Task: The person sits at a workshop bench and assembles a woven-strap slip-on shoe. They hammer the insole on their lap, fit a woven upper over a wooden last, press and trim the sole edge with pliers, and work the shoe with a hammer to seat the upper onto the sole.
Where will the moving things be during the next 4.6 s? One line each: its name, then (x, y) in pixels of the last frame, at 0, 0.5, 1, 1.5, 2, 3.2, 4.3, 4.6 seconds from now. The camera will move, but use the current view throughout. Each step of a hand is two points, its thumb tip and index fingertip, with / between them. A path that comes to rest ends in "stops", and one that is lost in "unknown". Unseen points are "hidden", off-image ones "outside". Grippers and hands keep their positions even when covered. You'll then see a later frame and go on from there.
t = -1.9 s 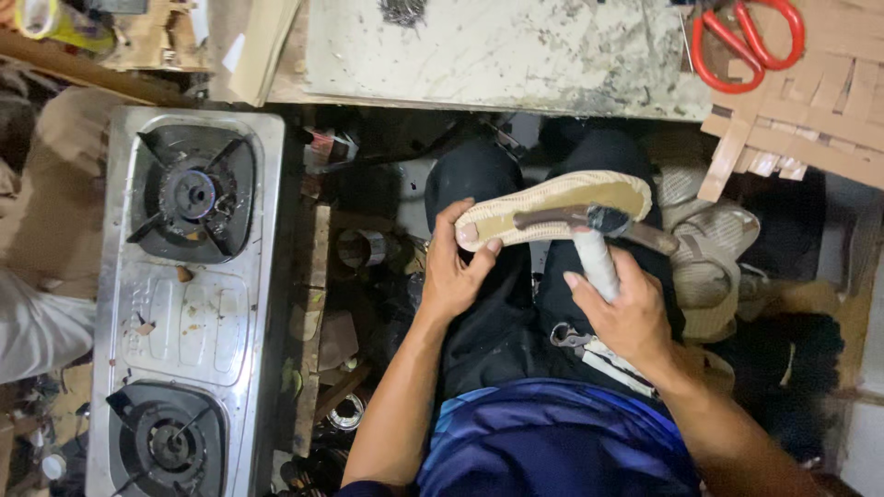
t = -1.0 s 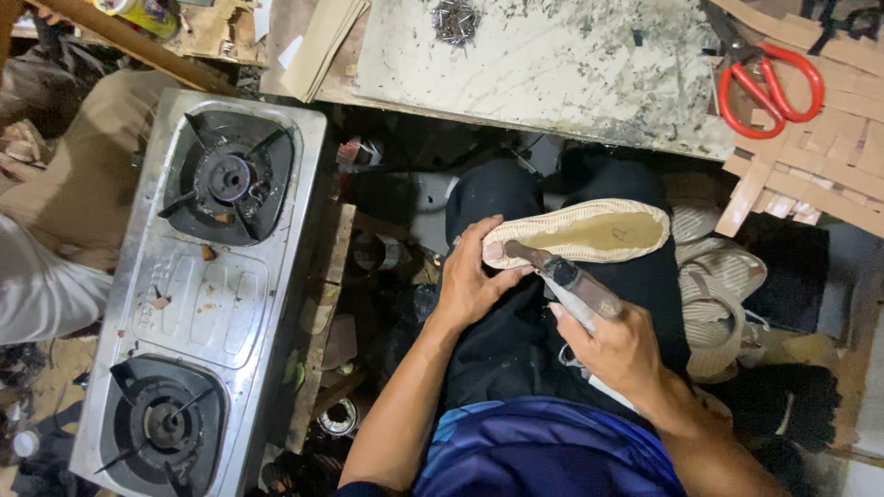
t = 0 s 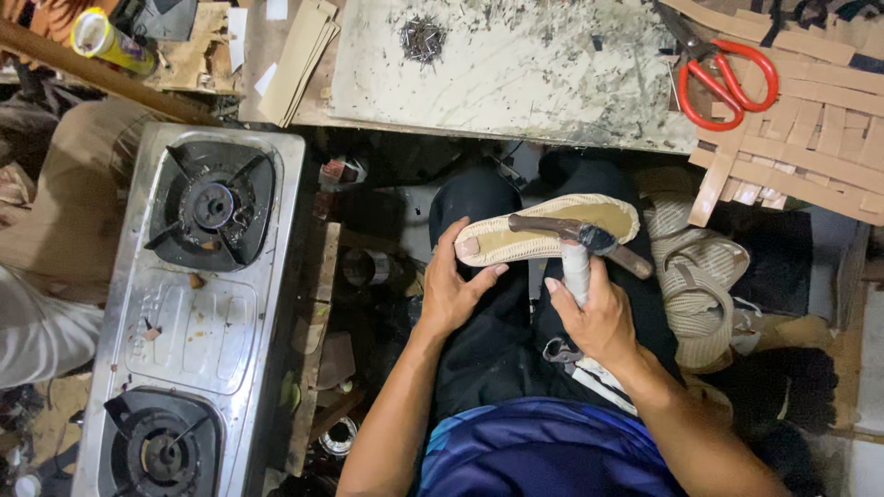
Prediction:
cream woven shoe on a last: (547, 225) (620, 202) (622, 199) (612, 193) (590, 189) (588, 189) (576, 193) (570, 199)
hammer with white wrapped handle: (576, 265) (643, 235) (645, 230) (634, 223) (611, 217) (607, 216) (594, 221) (589, 227)
left hand: (501, 271)/(464, 218) (573, 240)/(539, 193) (578, 234)/(546, 190) (570, 225)/(539, 184) (552, 219)/(523, 181) (552, 218)/(524, 183) (542, 220)/(516, 186) (534, 228)/(511, 193)
right hand: (549, 285)/(573, 249) (620, 256)/(644, 217) (621, 248)/(645, 212) (612, 238)/(635, 201) (590, 230)/(609, 200) (587, 230)/(607, 205) (576, 231)/(593, 211) (568, 238)/(586, 220)

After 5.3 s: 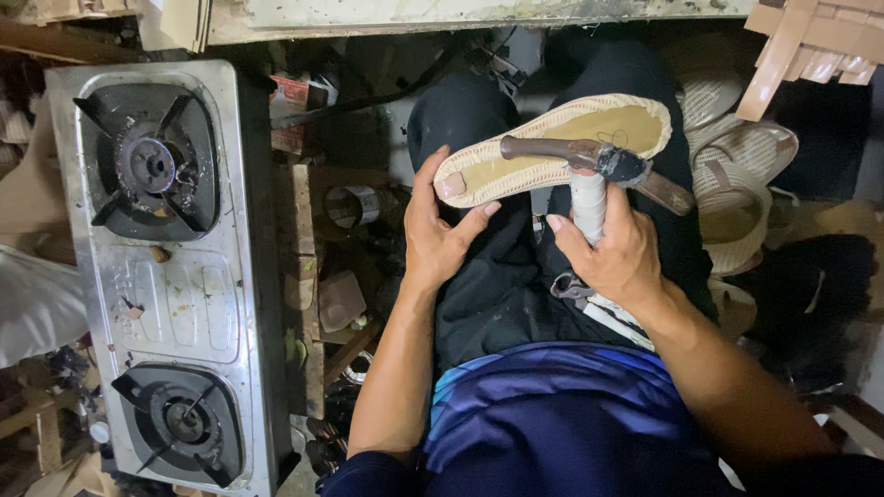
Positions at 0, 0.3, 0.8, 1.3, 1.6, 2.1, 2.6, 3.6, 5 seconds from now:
cream woven shoe on a last: (552, 149) (601, 118) (620, 85) (584, 55) (564, 26) outside (616, 54) (611, 115) (585, 81)
hammer with white wrapped handle: (588, 199) (634, 169) (654, 131) (616, 92) (594, 60) (609, 29) (648, 99) (643, 167) (610, 123)
left hand: (492, 208)/(443, 149) (535, 180)/(487, 121) (557, 144)/(510, 87) (528, 111)/(485, 56) (511, 84)/(468, 30) (528, 45)/outside (552, 113)/(508, 55) (544, 173)/(497, 116) (528, 134)/(490, 84)
right hand: (554, 221)/(584, 177) (599, 193)/(633, 144) (619, 156)/(654, 103) (585, 116)/(614, 65) (564, 84)/(592, 34) (580, 50)/(606, 0) (615, 120)/(643, 67) (608, 189)/(642, 143) (581, 143)/(608, 99)

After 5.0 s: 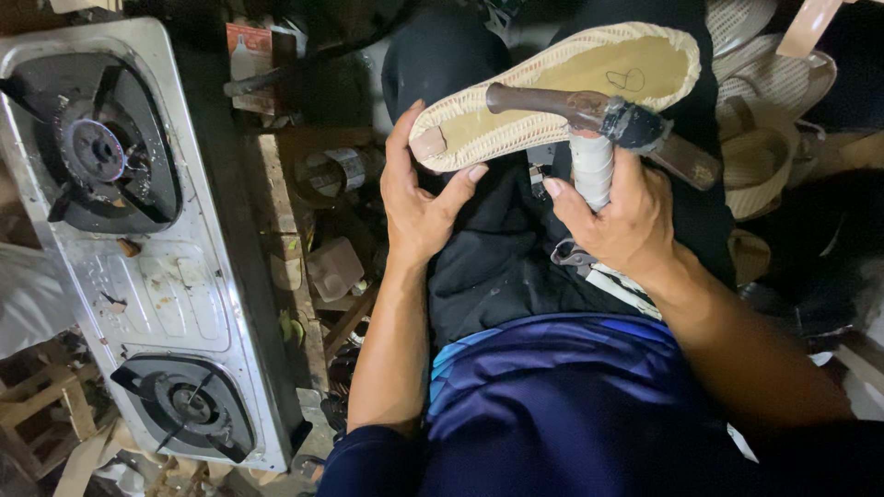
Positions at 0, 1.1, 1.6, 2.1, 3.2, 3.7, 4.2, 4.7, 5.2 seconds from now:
cream woven shoe on a last: (555, 94) (517, 56) (511, 77) (532, 87) (536, 78) (545, 87) (556, 69) (550, 55) (524, 69)
hammer with white wrapped handle: (591, 160) (543, 113) (536, 137) (563, 152) (565, 141) (576, 135) (622, 116) (601, 102) (595, 108)
left hand: (479, 171)/(418, 104) (449, 132)/(392, 68) (444, 150)/(389, 90) (459, 162)/(402, 98) (458, 155)/(403, 93) (489, 153)/(433, 85) (507, 127)/(465, 74) (501, 117)/(456, 64) (465, 130)/(429, 82)
right hand: (551, 186)/(588, 125) (516, 144)/(545, 78) (509, 165)/(541, 103) (530, 177)/(563, 114) (534, 169)/(563, 114) (543, 163)/(575, 107) (594, 150)/(614, 105) (575, 147)/(591, 115) (574, 139)/(599, 93)

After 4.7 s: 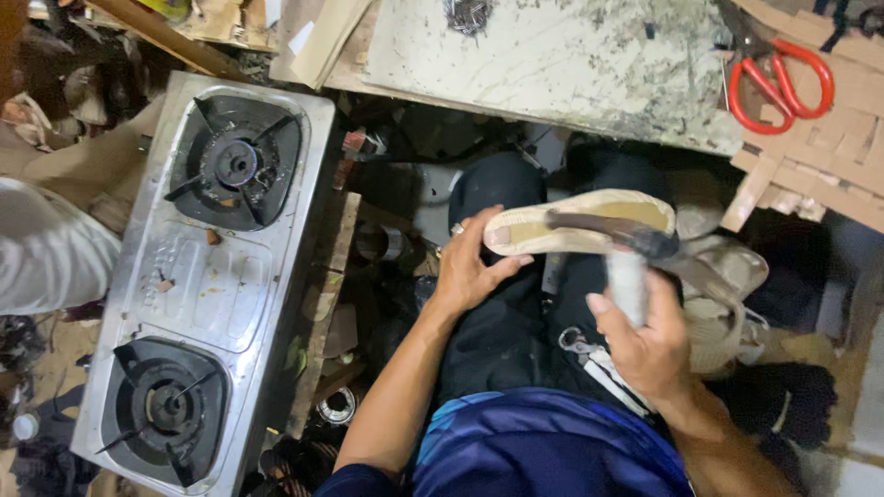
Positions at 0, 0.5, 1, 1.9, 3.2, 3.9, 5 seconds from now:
cream woven shoe on a last: (580, 225) (554, 230) (554, 295) (560, 287) (573, 286) (589, 282) (623, 211)
hammer with white wrapped handle: (627, 273) (617, 277) (715, 308) (572, 80) (616, 59) stops
pliers with white wrapped handles: (602, 367) (602, 367) (602, 367) (602, 367) (724, 168) (685, 45) (685, 45)
left hand: (526, 263)/(498, 209) (490, 265)/(468, 216) (488, 325)/(487, 286) (513, 325)/(522, 263) (560, 347)/(551, 266) (583, 374)/(564, 252) (611, 308)/(603, 193)
right hand: (593, 307)/(612, 283) (591, 300)/(618, 267) (666, 319)/(693, 303) (578, 123)/(581, 86) (739, 197)/(742, 179) (772, 206)/(799, 177) (731, 97)/(782, 59)

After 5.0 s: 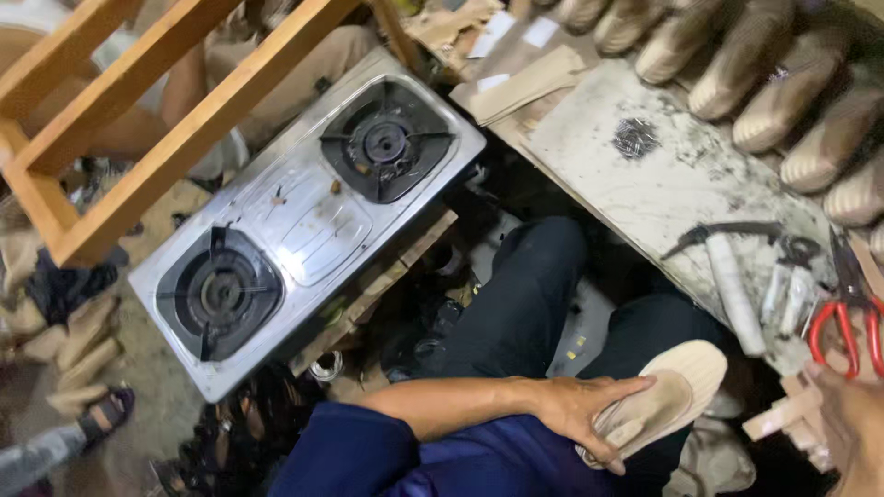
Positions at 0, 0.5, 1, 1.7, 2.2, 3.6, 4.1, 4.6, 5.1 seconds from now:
cream woven shoe on a last: (658, 400) (664, 390) (665, 374) (647, 458) stops
tan strap with buckle: hidden hidden hidden outside (865, 484) (735, 481) (627, 459) (595, 463) (595, 459)
left hand: (611, 470)/(649, 374) (613, 458)/(657, 366) (615, 441)/(657, 359) outside/(652, 423) outside (705, 429)/(710, 438) (584, 397)/(583, 413) (569, 423)/(566, 433) (573, 422)/(568, 431)
right hand: (786, 361)/(842, 356) (795, 328)/(825, 325) unknown

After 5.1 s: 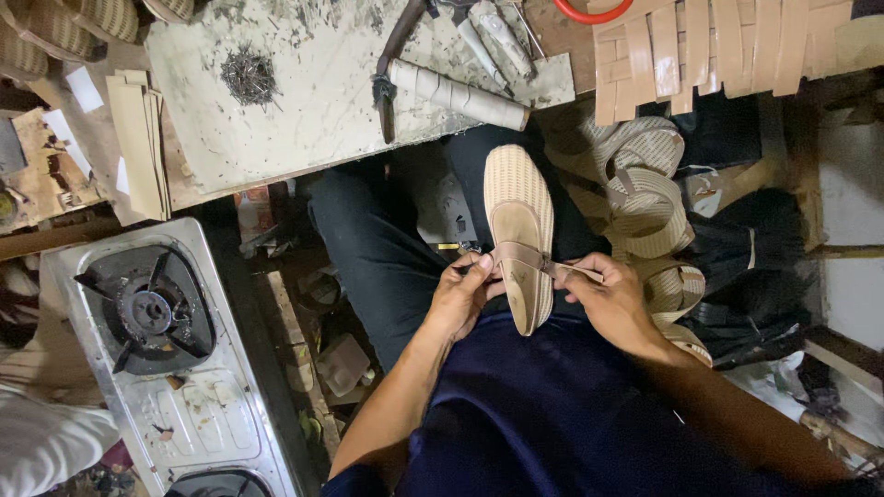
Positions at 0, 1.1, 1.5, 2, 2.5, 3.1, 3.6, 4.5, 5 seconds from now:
cream woven shoe on a last: (519, 239) (452, 270) (435, 240) (501, 182) (535, 166) (527, 168) (522, 152) (466, 152) (463, 170)
tan strap with buckle: (529, 255) (477, 303) (487, 269) (532, 210) (564, 202) (569, 210) (555, 171) (500, 179) (493, 203)
left hand: (487, 255)/(493, 263) (442, 299)/(456, 282) (454, 283)/(454, 289) (494, 250)/(494, 244) (504, 238)/(504, 235) (516, 245)/(500, 222) (525, 239)/(485, 190) (495, 237)/(450, 182) (480, 241)/(448, 182)
right hand: (560, 270)/(562, 274) (519, 293)/(527, 275) (518, 270)/(511, 248) (539, 215)/(529, 178) (589, 189)/(555, 171) (586, 202)/(545, 172) (555, 179)/(557, 149) (522, 209)/(527, 199) (543, 219)/(540, 224)

